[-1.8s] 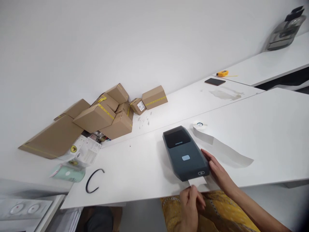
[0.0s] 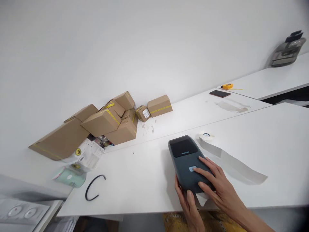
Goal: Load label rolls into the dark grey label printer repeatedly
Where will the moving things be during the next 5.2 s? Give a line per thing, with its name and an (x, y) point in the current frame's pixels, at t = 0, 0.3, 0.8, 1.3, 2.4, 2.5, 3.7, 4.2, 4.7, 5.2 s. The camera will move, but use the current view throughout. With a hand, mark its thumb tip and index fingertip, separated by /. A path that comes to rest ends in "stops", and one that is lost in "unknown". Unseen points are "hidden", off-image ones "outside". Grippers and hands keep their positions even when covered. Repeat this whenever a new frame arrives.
dark grey label printer: (191, 165) (191, 163) (192, 163) (189, 158) stops
small narrow label roll: hidden hidden (189, 163) (189, 163) (206, 149) (208, 148) (205, 154) (205, 154) hidden hidden
large wide label roll: (206, 139) (206, 139) (206, 139) (206, 139) (206, 139) (206, 139) (206, 139) (207, 140) (187, 158) (186, 160)
left hand: (185, 189)/(176, 178) (186, 190)/(181, 178) (179, 181)/(175, 170) (178, 151)/(168, 144) (174, 153)/(168, 143) (174, 153)/(168, 143) (174, 153)/(169, 143) (174, 152)/(168, 143) (174, 153)/(177, 150) (174, 153)/(177, 150)
right hand: (201, 182)/(195, 169) (212, 179)/(204, 164) (202, 144)/(193, 134) (184, 134)/(180, 132) unknown

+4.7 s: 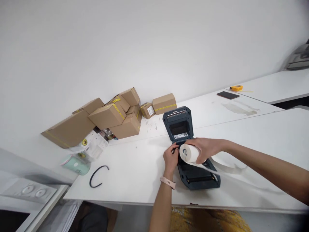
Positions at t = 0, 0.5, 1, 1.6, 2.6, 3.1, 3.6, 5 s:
dark grey label printer: (192, 155) (191, 154) (191, 154) (190, 153) (190, 153) (190, 153) (190, 153) (195, 161)
left hand: (177, 150)/(180, 147) (177, 149)/(180, 147) (183, 153)/(180, 147) (183, 154)/(180, 147) (184, 154)/(181, 146) (197, 201)/(198, 182) (203, 197)/(211, 198) (201, 199)/(211, 201)
right hand: (199, 163)/(187, 151) (192, 164)/(183, 151) (188, 160)/(178, 148) (188, 160)/(180, 148) (187, 147)/(182, 146) (185, 149)/(181, 150) (185, 150)/(182, 150) (208, 163)/(201, 152)

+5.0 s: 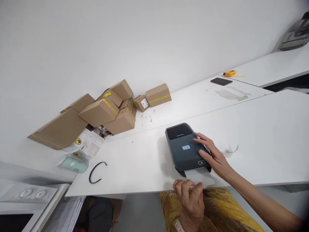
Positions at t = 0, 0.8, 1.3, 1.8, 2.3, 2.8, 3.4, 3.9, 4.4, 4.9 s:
dark grey label printer: (187, 150) (187, 150) (188, 151) (188, 151) (188, 151) (186, 150) (188, 150) (187, 148) (185, 142) (184, 140)
left hand: (194, 184)/(202, 185) (181, 162)/(165, 155) (181, 162)/(168, 154) (196, 174)/(200, 186) (202, 178)/(207, 194) (171, 169)/(167, 161) (180, 170)/(171, 158) (171, 161)/(166, 149) (170, 140)/(165, 135) (171, 140)/(167, 136)
right hand: (199, 151)/(193, 141) (201, 157)/(199, 146) (203, 158)/(200, 145) (213, 159)/(202, 151) (211, 160)/(208, 148) (191, 164)/(187, 153) (206, 165)/(203, 148) (210, 157)/(202, 139) (180, 107)/(176, 101) (183, 111)/(181, 108)

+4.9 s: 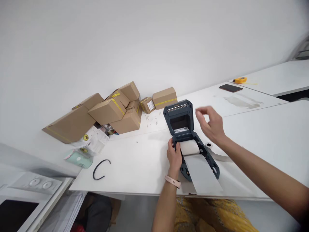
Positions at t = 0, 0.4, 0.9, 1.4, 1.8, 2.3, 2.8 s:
large wide label roll: (189, 148) (189, 148) (189, 149) (231, 137) (228, 139) (223, 141) (223, 141)
left hand: (177, 143)/(173, 138) (176, 143)/(172, 136) (176, 143)/(173, 136) (177, 143)/(178, 139) stops

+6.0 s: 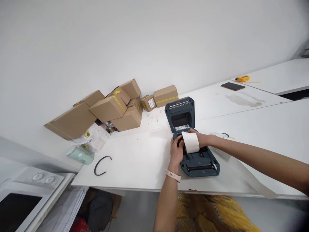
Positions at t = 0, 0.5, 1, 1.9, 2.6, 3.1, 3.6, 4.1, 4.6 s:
dark grey label printer: (192, 142) (191, 143) (191, 143) (194, 150) (195, 152) (195, 154) (196, 155) (194, 153) (194, 153)
small narrow label roll: hidden (190, 142) (192, 150) hidden hidden hidden hidden hidden hidden
left hand: (182, 140)/(182, 136) (186, 150)/(190, 146) (205, 178)/(211, 180) (206, 184)/(214, 186) (183, 165)/(173, 156) (188, 159)/(177, 153) (188, 159)/(178, 153) (201, 176)/(209, 192) (212, 182)/(221, 201)

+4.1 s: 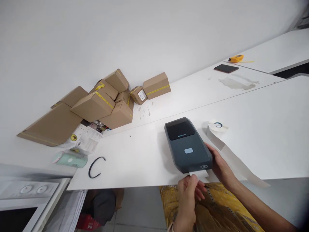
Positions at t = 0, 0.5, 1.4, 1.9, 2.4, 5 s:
dark grey label printer: (187, 146) (187, 147) (185, 147) (187, 144) (186, 140) (184, 138)
small narrow label roll: hidden hidden hidden hidden (184, 144) (211, 129)
left hand: (193, 173)/(203, 187) (205, 179)/(214, 195) (191, 173)/(193, 175) (167, 169)/(169, 160) (170, 137)/(166, 132) (169, 137)/(165, 130)

